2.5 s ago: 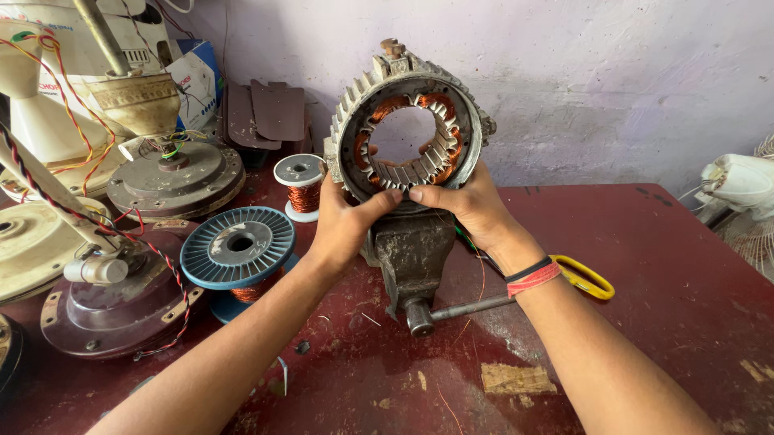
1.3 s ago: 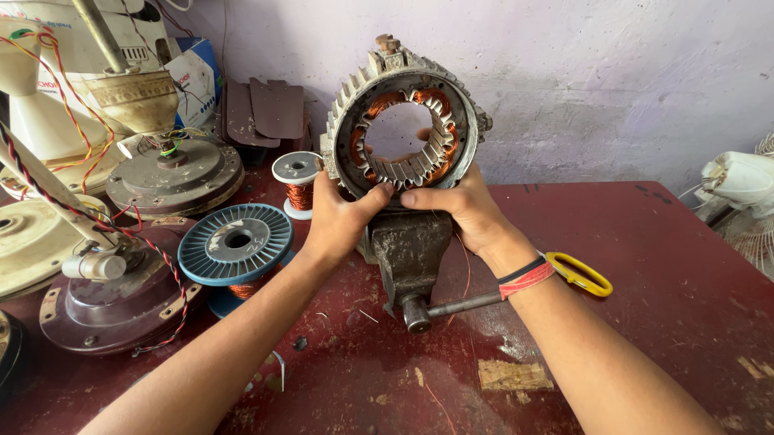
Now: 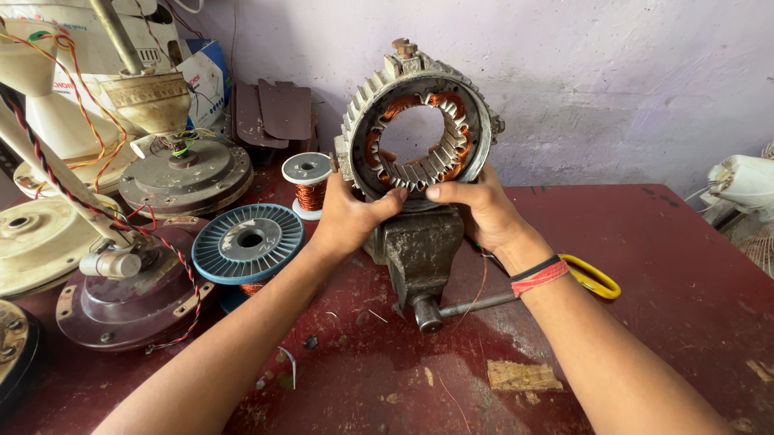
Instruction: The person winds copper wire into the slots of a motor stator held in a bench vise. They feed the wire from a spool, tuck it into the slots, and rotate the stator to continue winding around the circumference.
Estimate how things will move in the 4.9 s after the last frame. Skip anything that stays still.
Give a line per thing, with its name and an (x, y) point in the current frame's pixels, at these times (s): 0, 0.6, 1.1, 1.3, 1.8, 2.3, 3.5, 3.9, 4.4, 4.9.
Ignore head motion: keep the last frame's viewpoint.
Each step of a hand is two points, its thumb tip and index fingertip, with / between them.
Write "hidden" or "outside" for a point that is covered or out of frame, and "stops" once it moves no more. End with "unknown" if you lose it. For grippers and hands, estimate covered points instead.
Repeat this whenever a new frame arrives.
left hand: (404, 193)/(391, 160) (405, 194)/(392, 162) (405, 195)/(389, 153) (405, 195)/(388, 155) (406, 195)/(391, 152) (408, 198)/(390, 149) (406, 197)/(398, 162) (407, 196)/(396, 163) (409, 203)/(394, 153) (419, 192)/(390, 143)
right hand: (435, 193)/(424, 157) (432, 187)/(435, 139) (431, 192)/(432, 151) (434, 195)/(433, 135) (435, 188)/(437, 143) (432, 193)/(429, 152) (440, 193)/(430, 159) (433, 188)/(430, 155) (461, 174)/(438, 144) (450, 259)/(488, 257)

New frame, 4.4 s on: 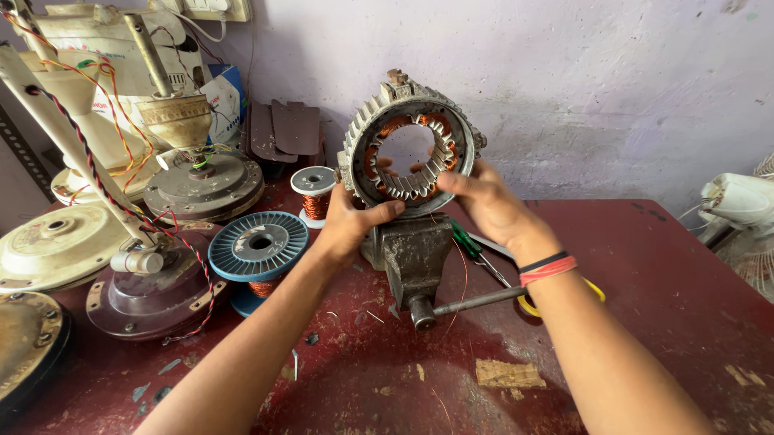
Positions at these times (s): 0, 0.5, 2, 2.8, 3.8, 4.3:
thin copper wire strand: (466, 275) (458, 272) (417, 194) (426, 195) (417, 199) (414, 198)
left hand: (400, 210)/(388, 165) (408, 199)/(383, 156) (406, 200)/(389, 171) (403, 198)/(380, 168) (404, 200)/(391, 171) (309, 157)/(382, 159)
right hand: (443, 183)/(426, 158) (435, 258)/(470, 258) (416, 185)/(412, 188) (429, 192)/(439, 180) (421, 182)/(419, 163) (419, 188)/(405, 159)

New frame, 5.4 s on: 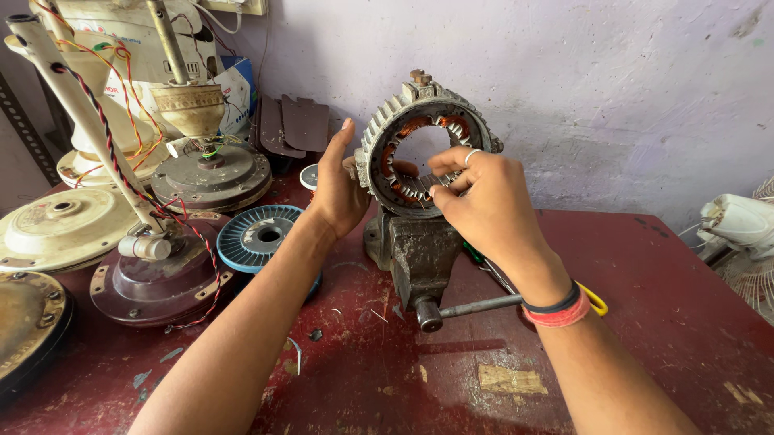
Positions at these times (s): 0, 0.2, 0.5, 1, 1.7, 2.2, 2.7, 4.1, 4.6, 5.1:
thin copper wire strand: (431, 197) (426, 202) (404, 236) (382, 232) (450, 234) (458, 221) (462, 261) (452, 254) (441, 296) (430, 239)
left hand: (344, 122)/(404, 147) (340, 120)/(402, 152) (336, 118)/(403, 144) (331, 115)/(401, 156) (345, 124)/(406, 156) (338, 130)/(404, 137) (413, 205)/(399, 161) (421, 205)/(408, 175) (429, 205)/(412, 170) (427, 206)/(416, 174)
right hand: (435, 188)/(434, 165) (427, 203)/(423, 187) (417, 246)/(395, 222) (379, 234)/(382, 228) (449, 242)/(447, 229) (460, 225)/(460, 219) (458, 269)/(473, 270) (458, 257)/(450, 257) (462, 296)/(462, 303) (423, 243)/(450, 243)

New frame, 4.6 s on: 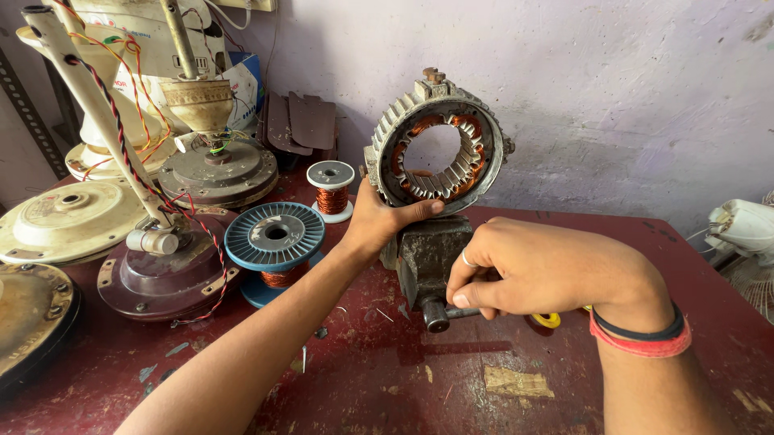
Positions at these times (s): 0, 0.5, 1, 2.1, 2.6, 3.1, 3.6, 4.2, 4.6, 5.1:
thin copper wire strand: (451, 300) (441, 242) (445, 262) (438, 184) (437, 191) (440, 218) (439, 226) (427, 194) (426, 196) (431, 207)
left hand: (440, 206)/(423, 170) (438, 207)/(426, 174) (444, 208)/(418, 167) (427, 198)/(415, 172) (426, 196)/(420, 171) (424, 195)/(409, 158) (369, 167)/(411, 151) (335, 114)/(418, 151) (355, 108)/(423, 145) (357, 111)/(420, 154)
right hand: (474, 300)/(472, 307) (434, 245)/(461, 246) (446, 265)/(450, 257) (440, 182)/(442, 173) (443, 195)/(439, 189) (437, 190)/(434, 184) (429, 198)/(434, 183) (430, 196)/(435, 175) (430, 198)/(432, 175) (433, 209)/(446, 200)

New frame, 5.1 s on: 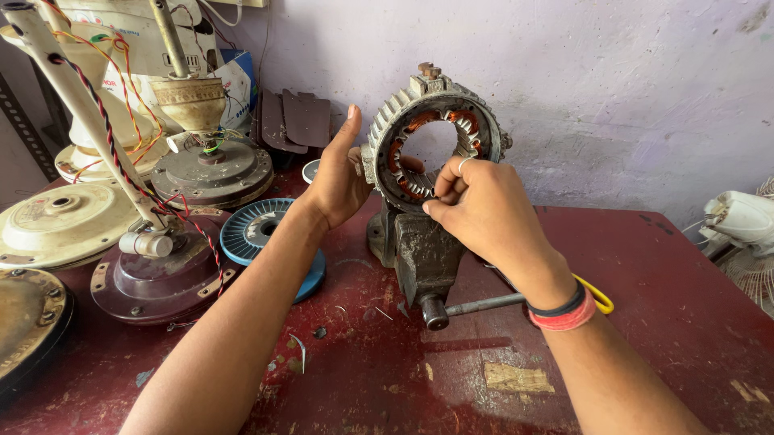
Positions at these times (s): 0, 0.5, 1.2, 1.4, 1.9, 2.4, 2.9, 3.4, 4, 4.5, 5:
thin copper wire strand: (426, 203) (429, 194) (433, 203) (431, 203) (429, 202) (429, 202) (428, 201) (445, 178) (434, 188) (437, 193) (429, 176)
left hand: (349, 108)/(414, 150) (345, 106)/(414, 147) (343, 103)/(412, 151) (346, 108)/(410, 157) (356, 147)/(409, 157) (412, 199)/(410, 158) (418, 193)/(402, 154) (421, 195)/(402, 154) (424, 198)/(405, 159) (425, 202)/(401, 160) (420, 204)/(400, 155)
right hand: (428, 205)/(440, 196) (430, 195)/(425, 182) (439, 201)/(441, 202) (439, 203)/(440, 201) (434, 205)/(433, 198) (433, 207)/(430, 198) (433, 207)/(430, 197) (452, 179)/(445, 172) (438, 191)/(441, 180) (443, 198)/(441, 180) (437, 179)/(431, 164)

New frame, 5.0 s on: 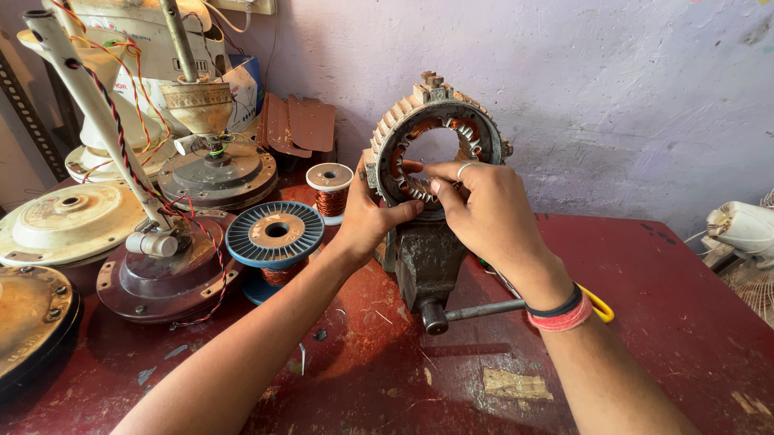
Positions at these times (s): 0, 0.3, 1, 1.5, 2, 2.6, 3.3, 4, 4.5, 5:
thin copper wire strand: (429, 181) (437, 175) (433, 179) (432, 176) (435, 178) (439, 179) (407, 243) (402, 279) (416, 236) (415, 234)
left hand: (420, 209)/(402, 161) (421, 208)/(403, 158) (419, 206)/(402, 155) (418, 207)/(403, 159) (420, 207)/(403, 157) (421, 208)/(403, 159) (415, 206)/(408, 171) stops
right hand: (438, 185)/(432, 170) (441, 173)/(428, 146) (435, 182)/(424, 155) (437, 178)/(442, 166) (441, 176)/(436, 163) (444, 179)/(442, 167) (409, 261)/(409, 233) (397, 279)/(416, 267) (418, 243)/(427, 218) (418, 237)/(419, 225)

